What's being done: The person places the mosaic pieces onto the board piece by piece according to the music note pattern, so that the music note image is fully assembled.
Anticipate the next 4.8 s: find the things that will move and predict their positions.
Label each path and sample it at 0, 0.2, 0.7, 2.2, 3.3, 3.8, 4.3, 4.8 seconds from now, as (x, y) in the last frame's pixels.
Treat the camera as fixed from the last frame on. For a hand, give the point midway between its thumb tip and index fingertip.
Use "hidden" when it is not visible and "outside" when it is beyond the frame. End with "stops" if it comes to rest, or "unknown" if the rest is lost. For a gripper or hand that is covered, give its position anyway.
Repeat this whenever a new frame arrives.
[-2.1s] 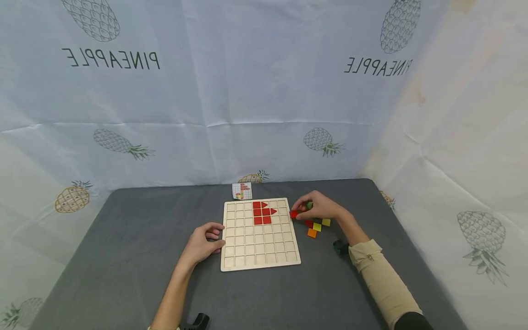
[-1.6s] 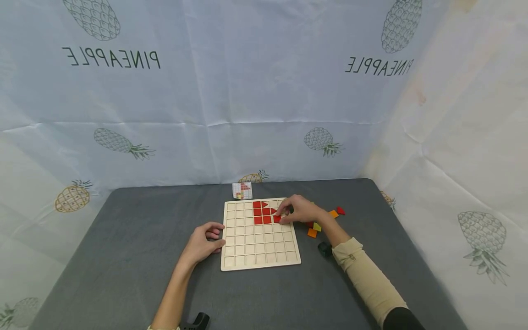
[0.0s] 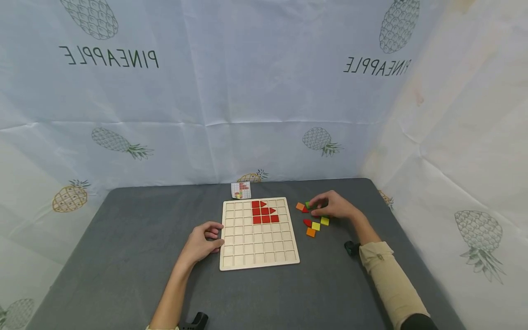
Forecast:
red pointed tile: (305, 210) (305, 210) (305, 210) (288, 213) (282, 218) stops
right hand: (311, 212) (308, 212) (308, 213) (287, 217) (284, 221) (289, 212) (309, 207) (301, 210)

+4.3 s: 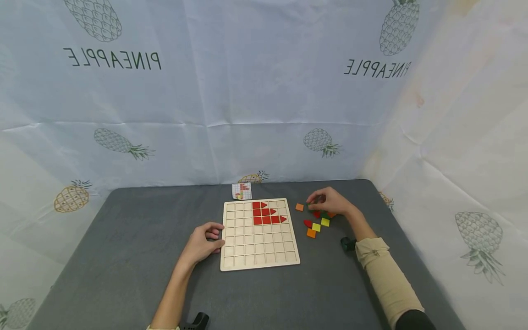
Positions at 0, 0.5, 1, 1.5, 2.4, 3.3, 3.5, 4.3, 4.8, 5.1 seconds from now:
light orange square tile: (299, 207) (299, 207) (299, 208) (299, 209) (262, 226) (258, 229) stops
right hand: (309, 208) (302, 211) (301, 211) (300, 212) (264, 230) (259, 233) (259, 233) (280, 220) (310, 212) (316, 212)

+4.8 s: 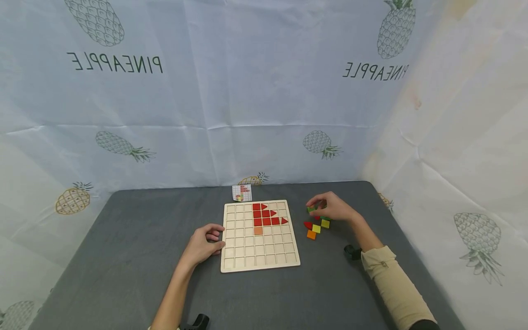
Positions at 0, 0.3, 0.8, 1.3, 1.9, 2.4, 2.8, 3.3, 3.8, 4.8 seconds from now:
light green square tile: (312, 209) (312, 209) (312, 209) (311, 209) (311, 208) (310, 208) (311, 207) (294, 208) (267, 226) (259, 241)
right hand: (310, 213) (316, 213) (313, 211) (312, 211) (311, 211) (311, 211) (310, 211) (293, 213) (266, 232) (262, 239)

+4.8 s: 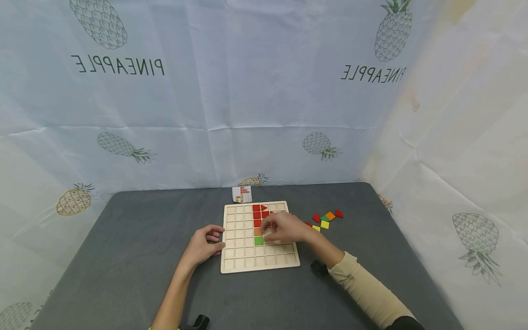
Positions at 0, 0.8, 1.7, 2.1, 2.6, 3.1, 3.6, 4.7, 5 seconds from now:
orange square tile: (311, 236) (311, 236) (311, 236) (310, 235) (288, 238) (265, 246) (259, 251) stops
right hand: (262, 239) (306, 230) (312, 240) (311, 240) (287, 243) (263, 252) (258, 256) (303, 221) (313, 221)

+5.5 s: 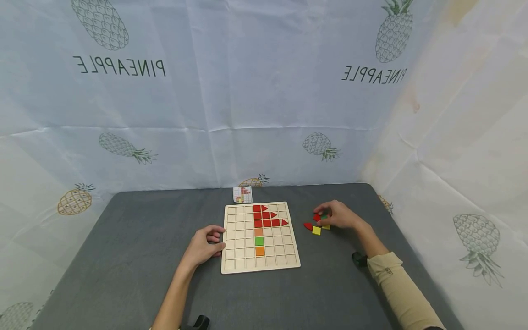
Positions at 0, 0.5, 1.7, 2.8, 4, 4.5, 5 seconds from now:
red quarter-circle tile: (317, 217) (317, 217) (268, 246) (259, 261) stops
right hand: (317, 221) (317, 221) (267, 253) (260, 265) (296, 234) (317, 234) (318, 235)

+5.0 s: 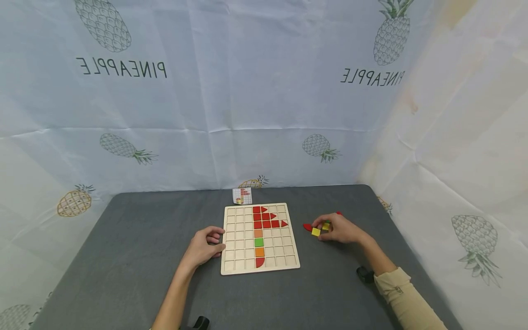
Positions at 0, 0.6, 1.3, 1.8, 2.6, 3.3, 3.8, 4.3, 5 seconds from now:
yellow square tile: (316, 232) (316, 233) (286, 237) (255, 254) (251, 264) stops
right hand: (318, 236) (317, 237) (285, 242) (254, 261) (249, 268) (269, 252) (303, 233) (326, 232) (330, 231)

